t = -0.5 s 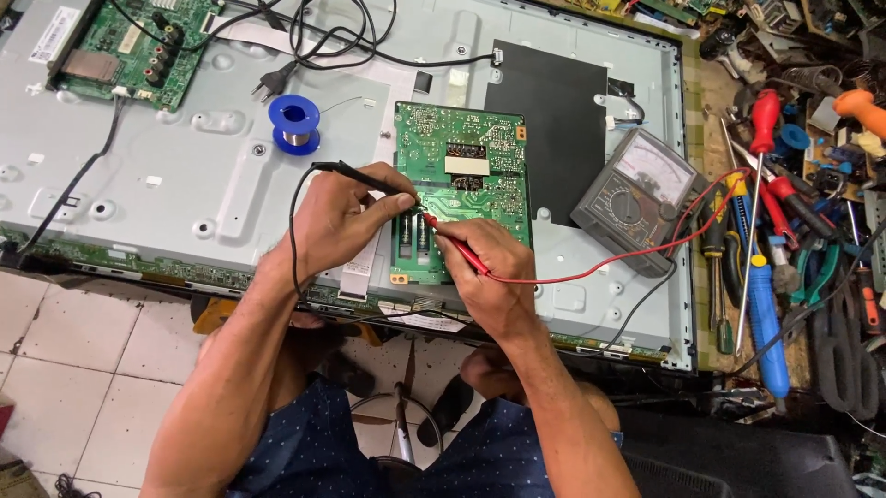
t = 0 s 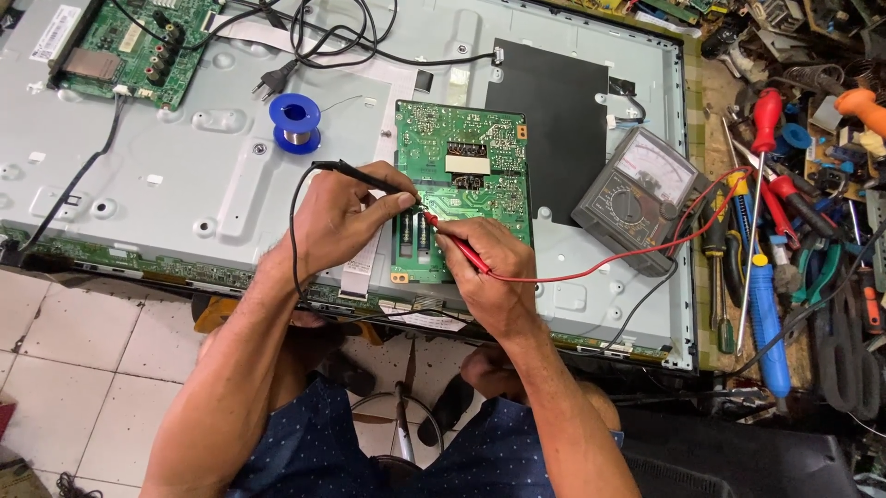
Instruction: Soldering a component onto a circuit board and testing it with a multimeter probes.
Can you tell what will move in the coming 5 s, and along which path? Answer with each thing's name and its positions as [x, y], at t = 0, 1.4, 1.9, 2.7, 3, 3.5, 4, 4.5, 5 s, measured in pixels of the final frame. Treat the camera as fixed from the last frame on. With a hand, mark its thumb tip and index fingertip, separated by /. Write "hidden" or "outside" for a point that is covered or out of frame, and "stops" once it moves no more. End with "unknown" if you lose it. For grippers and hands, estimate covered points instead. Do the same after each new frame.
black multimeter probe: [368, 180] [356, 179] [369, 181] [356, 174] [347, 170] [380, 194] [388, 204] stops
red multimeter probe: [458, 245] [566, 216] [545, 208] [544, 208] [537, 207] [544, 207] [558, 220] [548, 218] [542, 217]
left hand: [409, 192]/[420, 189] [399, 189]/[406, 184] [407, 186]/[417, 182] [404, 176]/[410, 170] [395, 169]/[402, 165] [409, 186]/[418, 177] [417, 191]/[425, 183] stops
right hand: [441, 232]/[433, 230] [551, 196]/[545, 184] [511, 217]/[533, 178] [516, 218]/[531, 179] [505, 219]/[523, 177] [515, 219]/[532, 179] [533, 217]/[540, 196] [518, 222]/[528, 198] [513, 216]/[522, 199]

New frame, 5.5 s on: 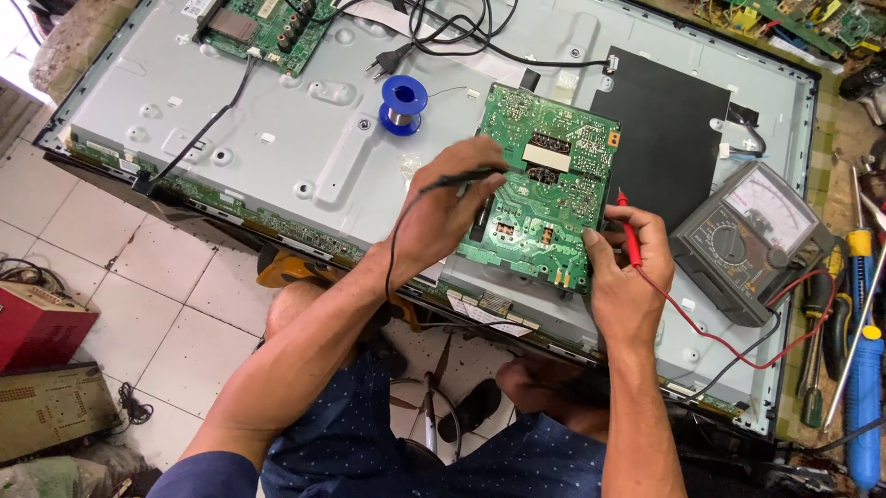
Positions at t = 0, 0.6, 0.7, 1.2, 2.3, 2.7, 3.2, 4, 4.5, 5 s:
large green circuit board with cream label: [540, 187] [544, 175] [544, 177] [545, 180] [550, 190] [554, 190] [559, 194] [544, 190] [563, 180] [574, 174]
black multimeter probe: [469, 176] [428, 150] [429, 149] [441, 153] [453, 158] [466, 163] [481, 180] [452, 166] [451, 180] [454, 180]
red multimeter probe: [630, 232] [635, 238] [635, 238] [633, 236] [632, 237] [640, 240] [656, 247] [634, 245] [656, 248] [662, 250]
left hand: [503, 176]/[509, 165] [477, 144]/[485, 135] [480, 145]/[486, 136] [487, 151]/[495, 142] [507, 161]/[511, 155] [518, 168]/[520, 158] [532, 188]/[533, 177] [492, 157]/[486, 152] [491, 177]/[490, 121] [497, 172]/[496, 120]
right hand: [590, 232]/[607, 214] [596, 229]/[618, 220] [594, 230]/[618, 220] [592, 230]/[616, 218] [594, 235]/[612, 219] [603, 244]/[621, 228] [626, 241]/[637, 226] [591, 244]/[617, 231] [608, 243]/[638, 230] [617, 239]/[648, 232]

